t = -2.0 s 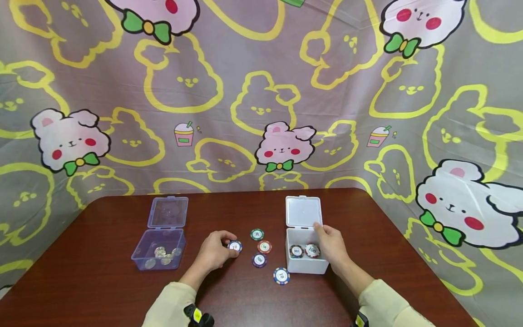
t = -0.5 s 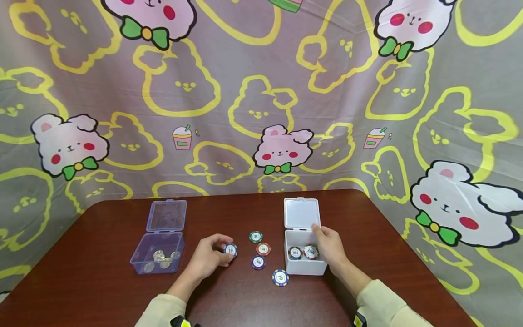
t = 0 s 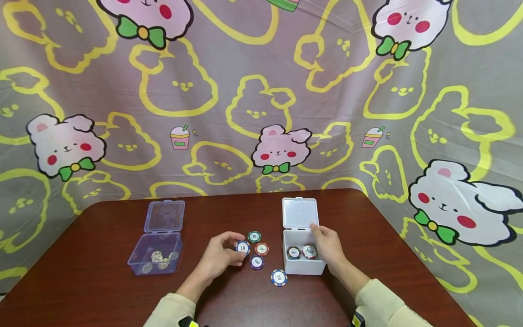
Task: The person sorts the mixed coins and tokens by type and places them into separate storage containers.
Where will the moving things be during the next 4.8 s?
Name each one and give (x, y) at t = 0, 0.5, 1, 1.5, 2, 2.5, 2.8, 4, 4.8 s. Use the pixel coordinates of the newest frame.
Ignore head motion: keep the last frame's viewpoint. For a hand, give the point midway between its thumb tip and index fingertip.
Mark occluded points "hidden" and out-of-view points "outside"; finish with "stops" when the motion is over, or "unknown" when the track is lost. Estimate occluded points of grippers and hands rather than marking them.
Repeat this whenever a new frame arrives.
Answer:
blue and white poker chip: (242, 247) (257, 244) (271, 242) (287, 242) (298, 254) stops
left hand: (244, 248) (259, 245) (273, 242) (289, 242) (291, 241) (280, 245) (270, 249) (258, 263) (259, 266)

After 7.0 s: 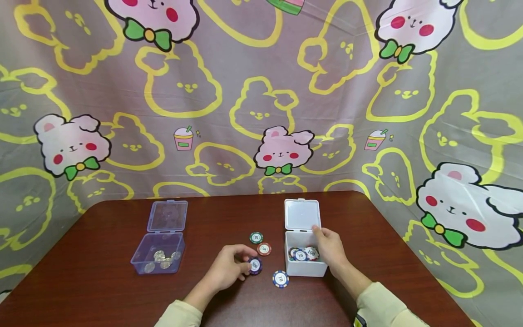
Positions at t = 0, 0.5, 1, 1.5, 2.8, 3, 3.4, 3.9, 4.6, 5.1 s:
purple poker chip: (255, 265) (257, 263) (264, 260) (272, 256) (293, 247) (301, 255) stops
left hand: (254, 263) (256, 260) (262, 257) (269, 253) (288, 244) (286, 244) (285, 257) (283, 272) (283, 280) (283, 282)

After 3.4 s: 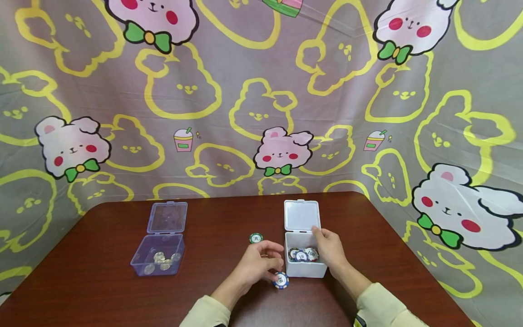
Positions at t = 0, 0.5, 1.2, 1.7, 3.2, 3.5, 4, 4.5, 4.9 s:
left hand: (284, 258) (282, 273) (283, 281) (282, 283) (281, 284) (277, 284) (277, 280) (278, 276) (278, 272)

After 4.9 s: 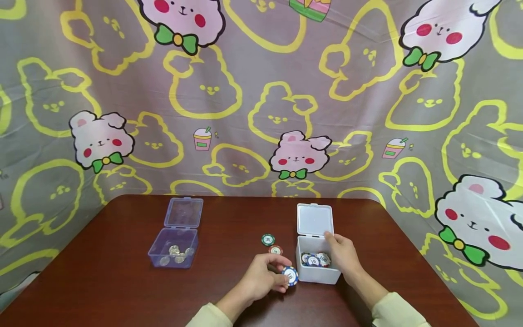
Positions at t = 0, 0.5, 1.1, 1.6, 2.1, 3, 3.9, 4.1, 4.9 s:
blue and white poker chip: (289, 276) (290, 271) (295, 263) (307, 256) (305, 261) stops
left hand: (290, 276) (291, 270) (296, 260) (304, 254) (299, 254) (274, 248) (277, 254) stops

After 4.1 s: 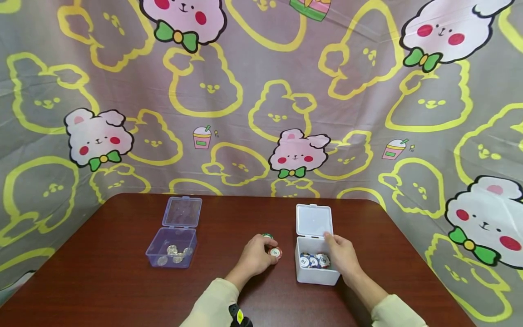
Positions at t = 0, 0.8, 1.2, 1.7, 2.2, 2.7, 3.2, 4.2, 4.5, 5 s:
red poker chip: (275, 253) (273, 255) (274, 256) (272, 255) (272, 255) (275, 255) (277, 254) (289, 253) (293, 251) (302, 250)
left hand: (276, 255) (276, 258) (276, 258) (275, 257) (274, 257) (276, 257) (278, 253) (290, 253) (295, 251) (302, 250)

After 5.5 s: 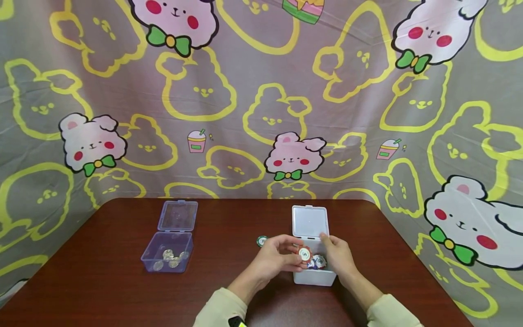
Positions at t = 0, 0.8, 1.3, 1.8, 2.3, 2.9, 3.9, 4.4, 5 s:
left hand: (303, 252) (290, 252) (270, 249) (262, 242) (262, 240) (261, 243) (265, 243) (264, 243) (261, 240)

